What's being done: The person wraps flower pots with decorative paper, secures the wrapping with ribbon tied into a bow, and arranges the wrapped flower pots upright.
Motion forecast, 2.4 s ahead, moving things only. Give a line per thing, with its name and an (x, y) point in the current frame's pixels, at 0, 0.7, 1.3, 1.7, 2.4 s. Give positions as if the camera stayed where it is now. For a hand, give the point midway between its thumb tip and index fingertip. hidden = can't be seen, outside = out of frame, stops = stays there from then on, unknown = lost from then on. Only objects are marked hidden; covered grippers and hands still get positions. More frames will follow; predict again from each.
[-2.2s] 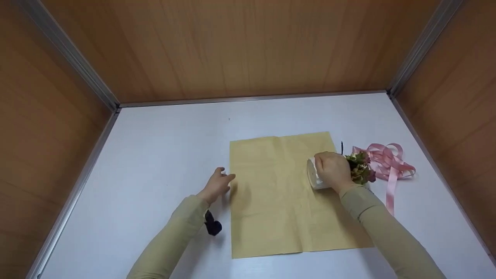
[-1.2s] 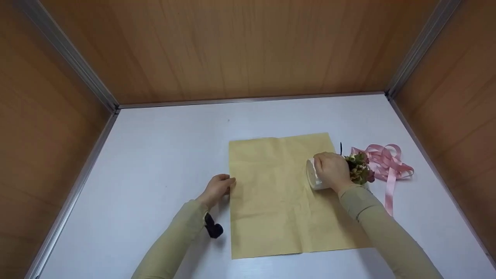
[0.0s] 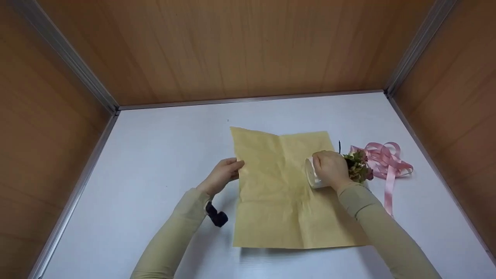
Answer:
green and tan wrapping paper: (288, 191) (299, 189) (317, 193) (320, 191) (326, 193)
left hand: (243, 165) (268, 152) (296, 145) (311, 149) (319, 156)
right hand: (311, 158) (310, 157) (315, 149) (330, 137) (340, 124)

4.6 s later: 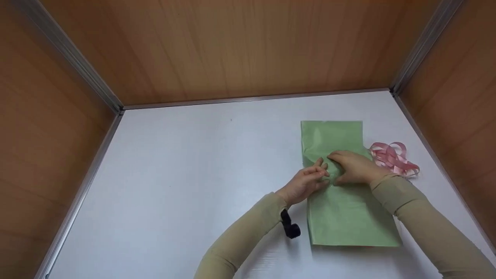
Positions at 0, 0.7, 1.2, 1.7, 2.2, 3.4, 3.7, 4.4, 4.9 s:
green and tan wrapping paper: hidden (344, 191) (340, 191) (342, 187) (341, 184) (341, 171) (343, 171) (311, 165) (303, 170)

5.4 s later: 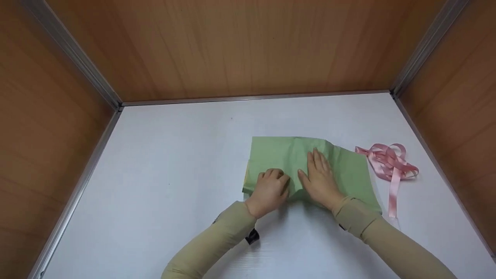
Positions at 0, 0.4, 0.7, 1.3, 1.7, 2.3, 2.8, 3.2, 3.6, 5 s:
left hand: (284, 182) (283, 189) (285, 180) (291, 184) (274, 181) (281, 194) (279, 198) (276, 198) (259, 181) (256, 179)
right hand: (303, 161) (297, 156) (294, 152) (297, 143) (292, 155) (293, 160) (290, 160) (293, 160) (290, 164) (288, 166)

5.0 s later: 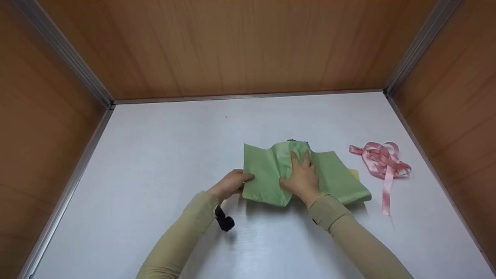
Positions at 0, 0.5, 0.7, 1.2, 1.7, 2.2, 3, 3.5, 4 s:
green and tan wrapping paper: (295, 174) (297, 174) (299, 174) (302, 173) (307, 173) (309, 170) (308, 170) (311, 172) hidden
left hand: (252, 178) (262, 173) (268, 170) (278, 163) (289, 161) (302, 166) (314, 182) (311, 185) unknown
right hand: (284, 165) (283, 164) (283, 165) (287, 160) (298, 147) (315, 144) (325, 143) (331, 149) (358, 163)

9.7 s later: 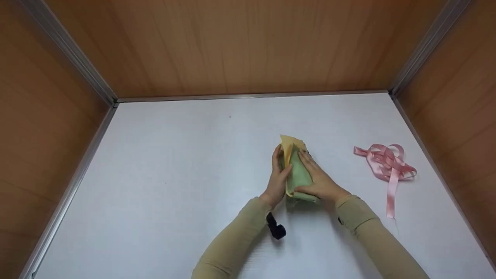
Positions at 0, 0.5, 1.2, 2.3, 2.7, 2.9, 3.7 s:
left hand: (281, 152) (284, 147) (301, 169) (297, 181) stops
right hand: (291, 170) (291, 172) (294, 171) (299, 176) (300, 178) (302, 182) (297, 177)

